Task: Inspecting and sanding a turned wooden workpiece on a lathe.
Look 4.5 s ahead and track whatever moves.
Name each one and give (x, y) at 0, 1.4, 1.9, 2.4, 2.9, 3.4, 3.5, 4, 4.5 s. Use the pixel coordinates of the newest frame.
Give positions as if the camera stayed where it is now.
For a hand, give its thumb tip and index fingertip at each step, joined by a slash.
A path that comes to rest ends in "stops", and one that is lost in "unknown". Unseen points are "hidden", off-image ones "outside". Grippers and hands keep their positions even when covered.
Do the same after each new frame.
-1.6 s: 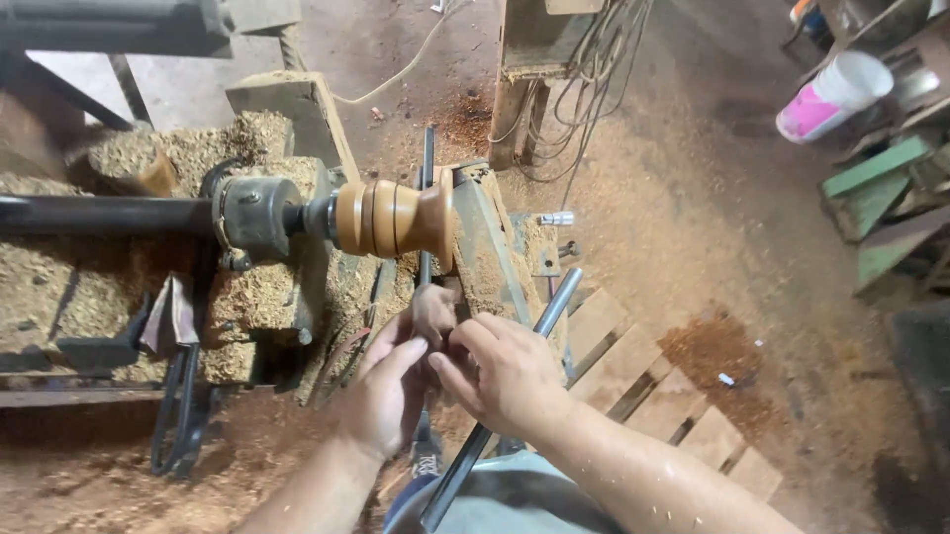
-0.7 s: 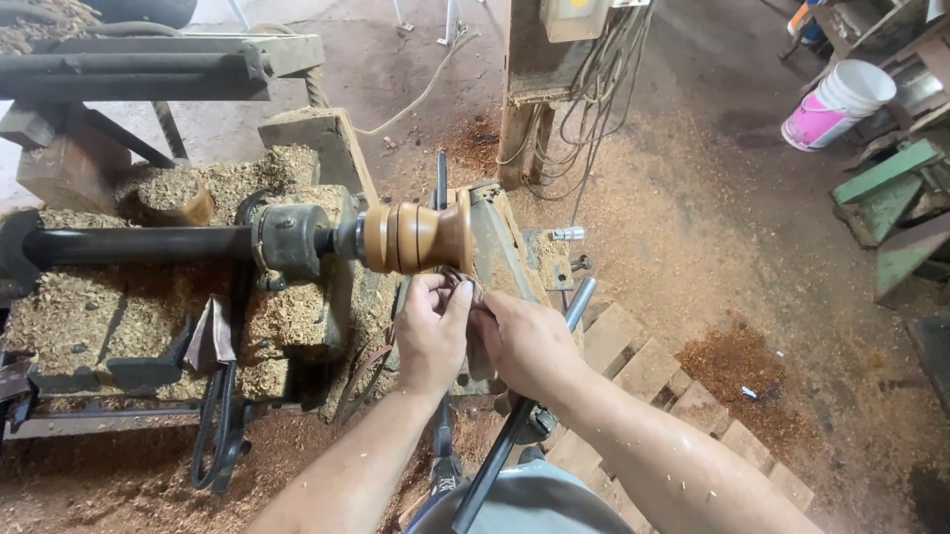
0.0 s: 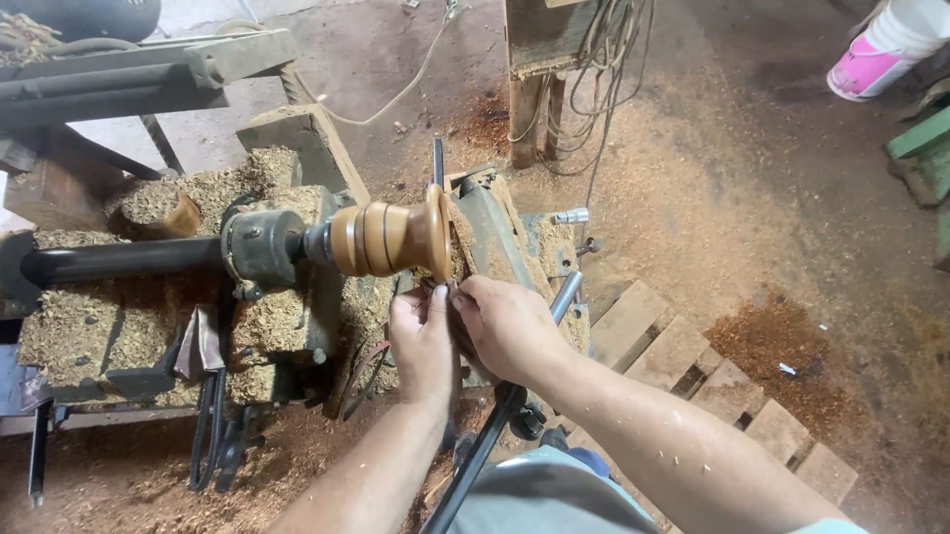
brown sanding cloth: (450, 301) (434, 313) (426, 316) (425, 320) (424, 327) (423, 323) (422, 323) (425, 318) (429, 316)
left hand: (445, 289)/(438, 299) (403, 327)/(403, 303) (408, 337)/(415, 316) (409, 331)/(417, 308) (406, 319)/(402, 308) (407, 314)/(406, 301) (406, 314)/(405, 299) (402, 317)/(401, 301) (413, 314)/(415, 303)
right hand: (463, 301)/(463, 306) (437, 292)/(450, 287) (435, 303)/(435, 295) (428, 306)/(425, 318) (434, 309)/(418, 310) (432, 312)/(414, 308) (431, 313)/(412, 306) (446, 303)/(435, 295) (426, 311)/(425, 315)

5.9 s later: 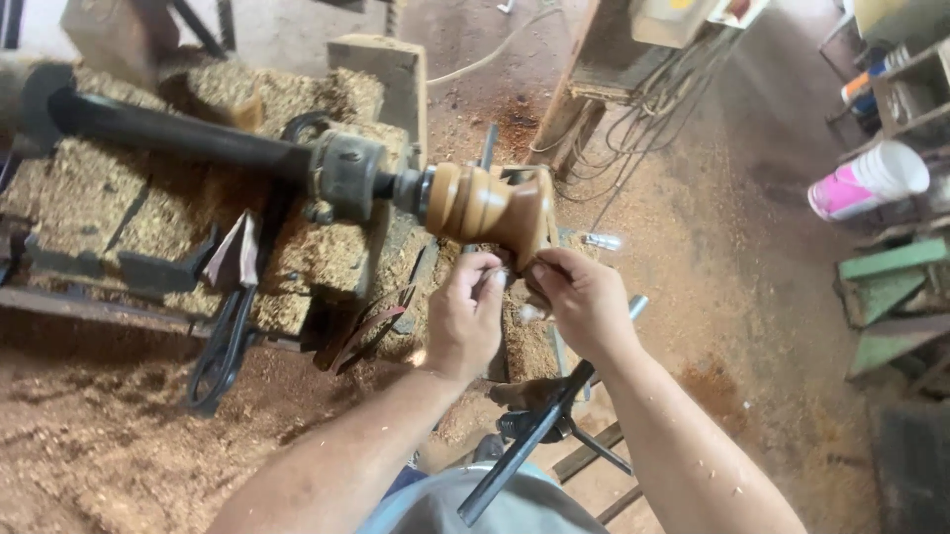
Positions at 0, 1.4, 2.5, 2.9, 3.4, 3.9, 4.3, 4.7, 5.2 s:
brown sanding cloth: (517, 282) (490, 277) (498, 286) (496, 288) (497, 289) (501, 292) (463, 319) (453, 372) (445, 381)
left hand: (497, 274)/(502, 268) (477, 277)/(477, 252) (484, 301)/(450, 251) (487, 301)/(460, 246) (493, 298)/(477, 244) (480, 298)/(478, 265) (427, 352)/(439, 318) (451, 408)/(442, 382) (422, 413)/(470, 351)
right hand: (545, 274)/(532, 264) (517, 259)/(506, 263) (518, 264)/(512, 260) (519, 260)/(505, 263) (510, 265)/(498, 269) (521, 259)/(511, 262) (520, 302)/(523, 289) (450, 402)/(464, 349) (469, 389)/(458, 360)

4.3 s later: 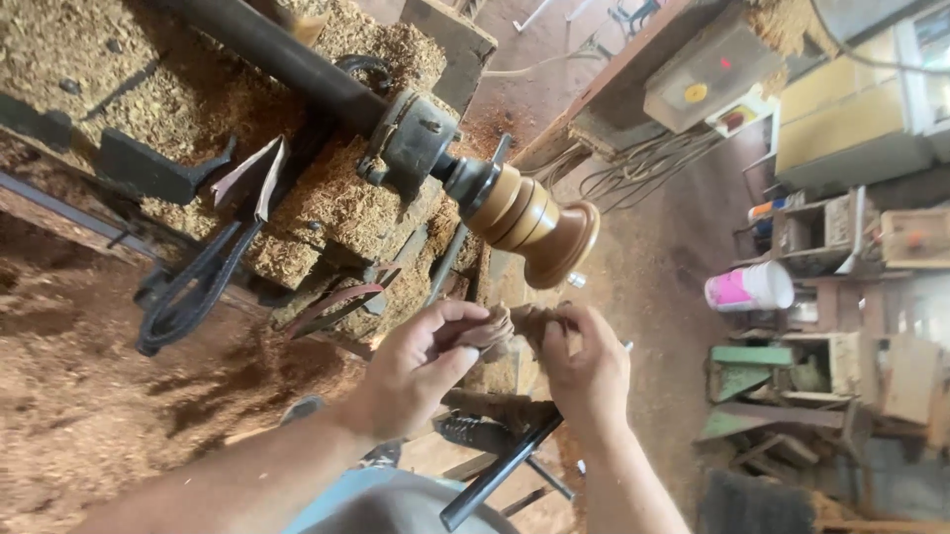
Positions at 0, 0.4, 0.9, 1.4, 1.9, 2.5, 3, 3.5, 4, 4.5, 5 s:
brown sanding cloth: (502, 328) (499, 381) (499, 389) (503, 364) (499, 311) (506, 272) stops
left hand: (477, 355)/(493, 324) (486, 415)/(497, 390) (502, 421)/(515, 364) (487, 376)/(498, 364) (509, 320)/(505, 305) (528, 290)/(521, 283) (514, 281)/(520, 283) (510, 289)/(511, 291) (510, 285)/(519, 295) (511, 276)/(519, 289) (511, 272)/(510, 287)
right hand: (551, 326)/(553, 314) (500, 411)/(500, 358) (517, 402)/(511, 371) (519, 378)/(520, 349) (543, 366)/(555, 344) (532, 370)/(536, 357) (526, 366)/(533, 360) (524, 369)/(524, 361) (518, 372)/(516, 365) stops

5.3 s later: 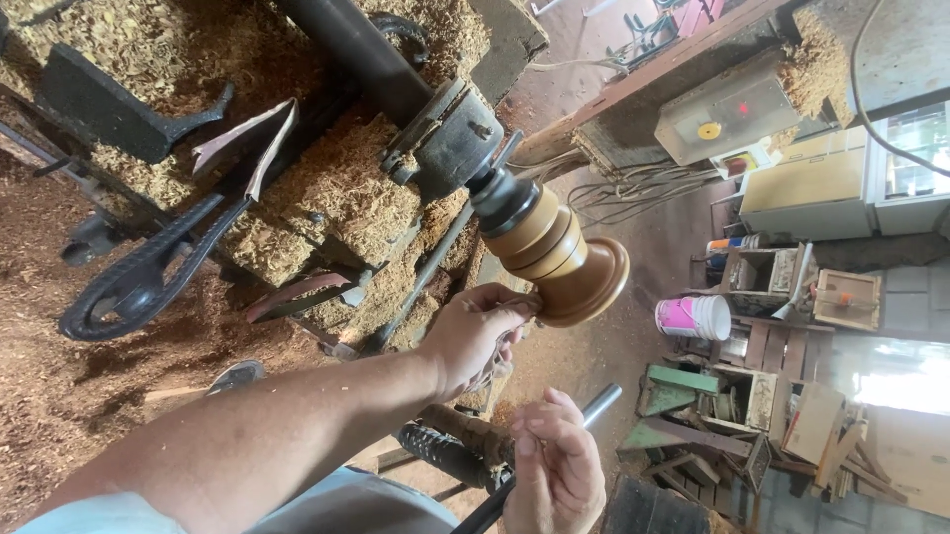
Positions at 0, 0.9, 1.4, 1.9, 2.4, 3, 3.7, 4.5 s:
brown sanding cloth: (520, 310) (513, 328) (514, 329) (514, 327) (513, 327) (514, 327) (513, 327) (518, 342)

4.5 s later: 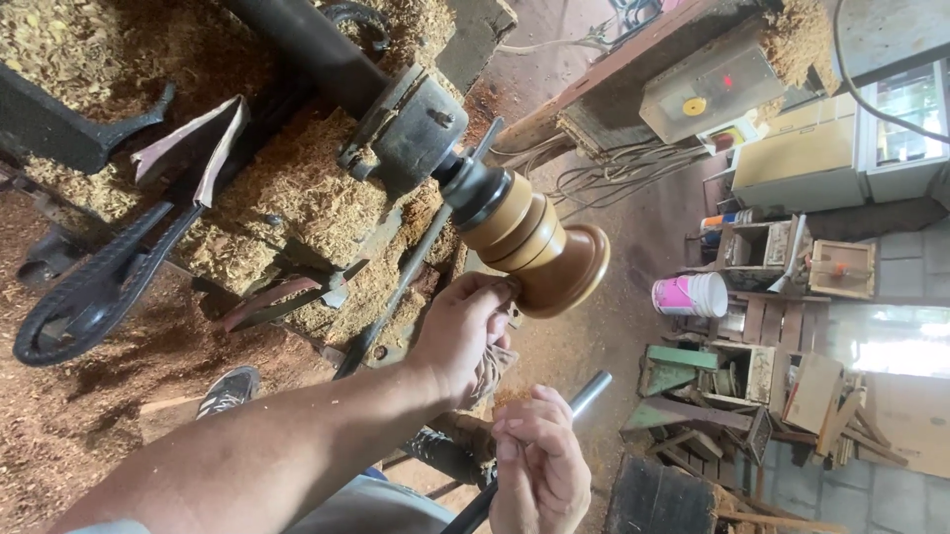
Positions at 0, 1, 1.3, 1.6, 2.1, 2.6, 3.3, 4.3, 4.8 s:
brown sanding cloth: (499, 335) (506, 313) (508, 309) (506, 308) (506, 304) (506, 302) (509, 304) (523, 328) (508, 324)
left hand: (503, 292)/(503, 298) (507, 303)/(501, 317) (510, 306)/(502, 314) (514, 302)/(505, 314) (511, 303)/(503, 313) (510, 301)/(502, 314) (509, 312)/(508, 322) (527, 331)/(527, 336) (516, 325)/(519, 323)
right hand: (508, 435)/(506, 434) (513, 440)/(509, 438) (510, 438)/(508, 437) (503, 428)/(499, 427) (501, 427)/(493, 427) (496, 426)/(493, 425) (487, 376)/(492, 345) (511, 375)/(508, 355) (509, 381)/(508, 355)

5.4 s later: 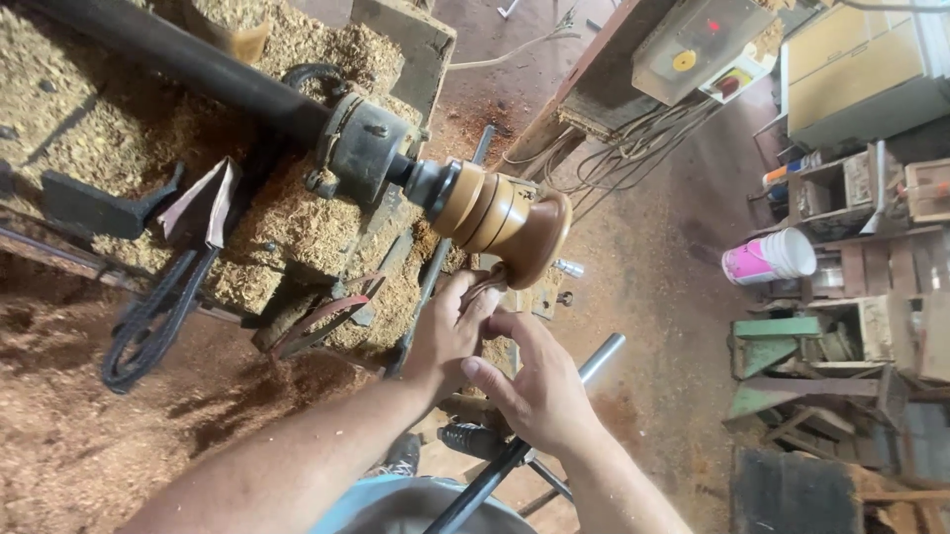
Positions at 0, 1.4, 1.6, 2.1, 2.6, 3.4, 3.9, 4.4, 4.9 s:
brown sanding cloth: (484, 286) (566, 428) (579, 454) (653, 447) (640, 464) (597, 252) (527, 214) (517, 209) (481, 203)
left hand: (493, 294)/(485, 280) (524, 451)/(527, 414) (543, 462)/(546, 428) (627, 452)/(619, 439) (617, 484)/(596, 430) (577, 298)/(595, 260) (532, 263)/(540, 233) (513, 254)/(526, 222) (461, 261)/(464, 224)
right hand: (465, 366)/(481, 330) (596, 435)/(570, 422) (649, 503)/(581, 450) (688, 486)/(643, 436) (690, 513)/(674, 459) (623, 220)/(615, 211) (535, 198)/(537, 199) (513, 186)/(532, 189) (498, 184)/(531, 192)

